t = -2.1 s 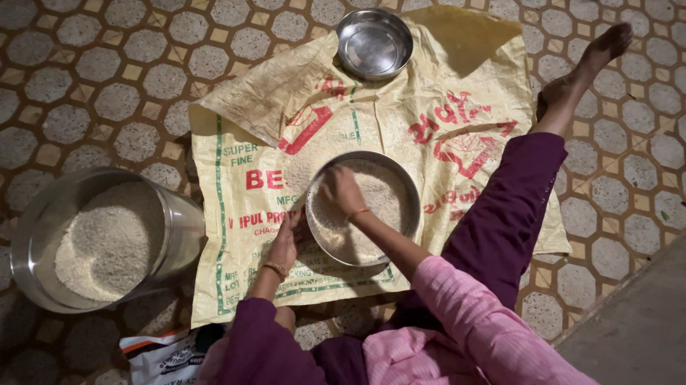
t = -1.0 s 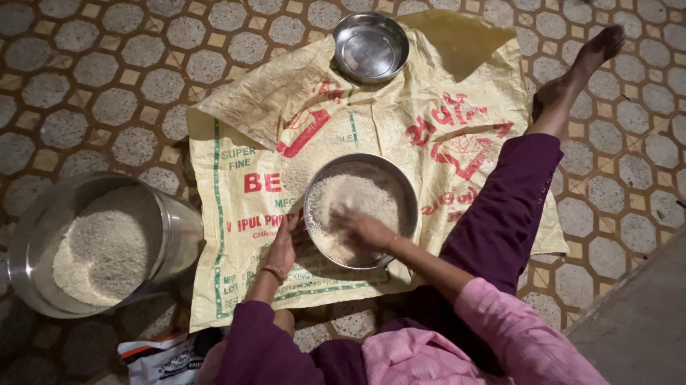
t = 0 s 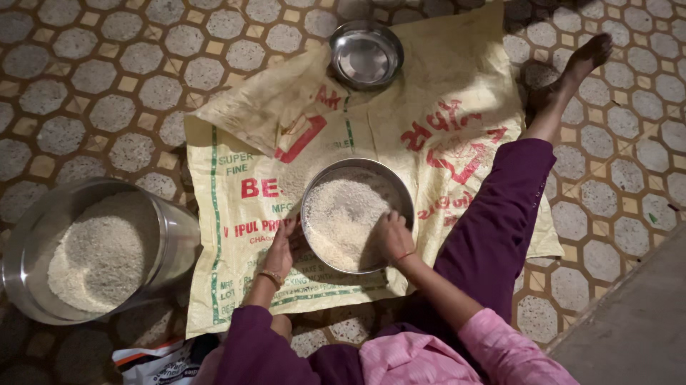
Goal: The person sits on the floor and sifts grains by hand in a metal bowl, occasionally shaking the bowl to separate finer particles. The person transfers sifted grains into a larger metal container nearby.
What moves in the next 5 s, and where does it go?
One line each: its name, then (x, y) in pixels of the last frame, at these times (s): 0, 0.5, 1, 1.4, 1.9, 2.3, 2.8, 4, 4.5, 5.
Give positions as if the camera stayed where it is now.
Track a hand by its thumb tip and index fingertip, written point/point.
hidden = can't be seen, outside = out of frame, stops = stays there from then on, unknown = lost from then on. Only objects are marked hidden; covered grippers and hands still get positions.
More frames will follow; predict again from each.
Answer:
right hand: (382, 231)/(385, 215) (367, 235)/(360, 223) (337, 263)/(330, 257) (362, 191)/(363, 185) (317, 215)/(311, 200) (360, 203)/(354, 196) (354, 216)/(350, 209) (357, 207)/(386, 188) (309, 210)/(314, 185) (359, 212)/(350, 209)

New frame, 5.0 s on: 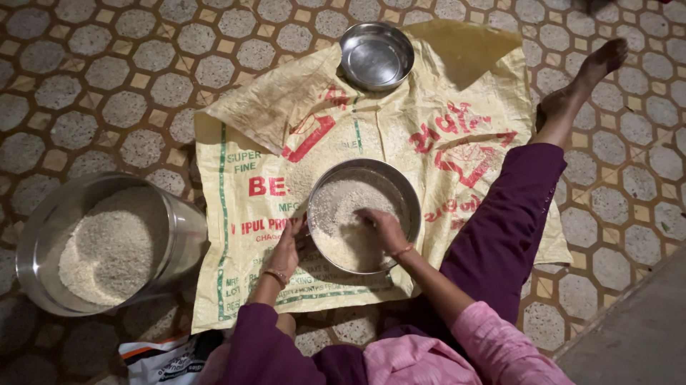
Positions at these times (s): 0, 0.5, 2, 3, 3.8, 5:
round metal sieve: (363, 216) (363, 216) (360, 219) (379, 175) (357, 206) (172, 81)
left hand: (288, 221)/(301, 219) (286, 221)/(290, 218) (284, 222)/(288, 217) (279, 214)/(296, 203) (288, 214)/(302, 209) (272, 216)/(299, 205)
right hand: (365, 216)/(355, 213) (336, 258)/(330, 243) (362, 258)/(357, 254) (432, 183)/(422, 191) (415, 190)/(414, 187) (256, 152)/(276, 105)

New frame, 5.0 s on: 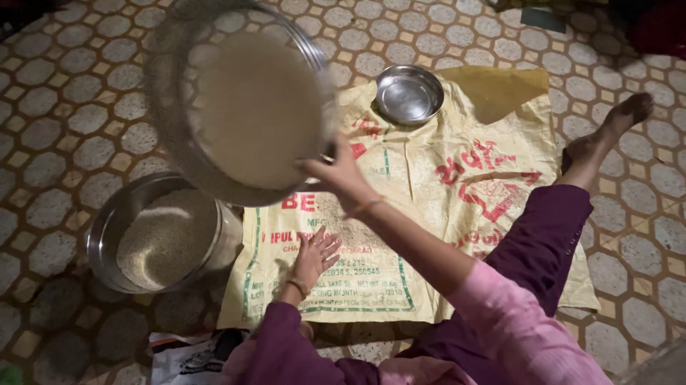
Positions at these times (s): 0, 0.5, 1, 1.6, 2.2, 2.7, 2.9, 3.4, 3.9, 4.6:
round metal sieve: (242, 105) (94, 240) (247, 148) (349, 210) (334, 205) (348, 211) (371, 215) (426, 145) (422, 147) (394, 190)
left hand: (300, 233)/(325, 227) (318, 239)/(328, 234) (295, 238)/(318, 232) (320, 252)/(324, 243) (319, 252)/(322, 244) (326, 254)/(328, 249) (331, 249)/(333, 242) (315, 233)/(332, 231) stops
right hand: (300, 166)/(319, 131) (199, 248)/(171, 203) (302, 217)/(314, 186) (392, 237)/(395, 226) (399, 224)/(422, 210) (411, 226)/(406, 218) (412, 240)/(412, 230) (454, 185)/(473, 169) (445, 187)/(468, 164) (423, 221)/(442, 202)

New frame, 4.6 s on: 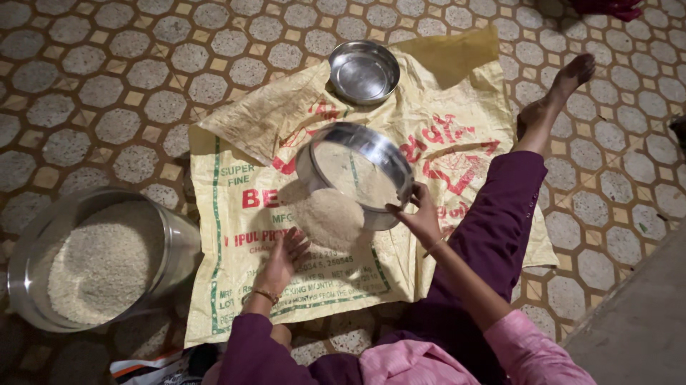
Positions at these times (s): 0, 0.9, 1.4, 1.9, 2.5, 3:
round metal sieve: (356, 176) (373, 195) (380, 181) (362, 210) (367, 204) (366, 197)
right hand: (388, 205)/(405, 184) (418, 204)/(413, 212) (421, 203)/(416, 209) (411, 214)/(407, 217) stops

